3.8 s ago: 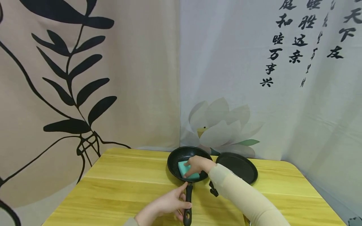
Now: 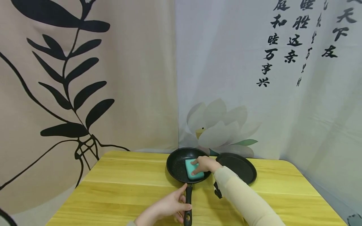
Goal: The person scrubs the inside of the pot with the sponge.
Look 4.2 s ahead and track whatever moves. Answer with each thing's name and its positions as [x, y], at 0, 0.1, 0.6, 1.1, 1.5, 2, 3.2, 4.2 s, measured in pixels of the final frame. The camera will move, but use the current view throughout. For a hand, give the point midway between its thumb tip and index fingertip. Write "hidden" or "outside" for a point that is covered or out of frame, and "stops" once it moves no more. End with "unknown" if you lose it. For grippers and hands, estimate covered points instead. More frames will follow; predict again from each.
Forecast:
teal sponge: [194, 169] [194, 169] [194, 168] [192, 166] [193, 162] [200, 152] [236, 146] [262, 155]
right hand: [187, 169] [187, 169] [186, 168] [185, 167] [187, 161] [195, 151] [233, 145] [259, 156]

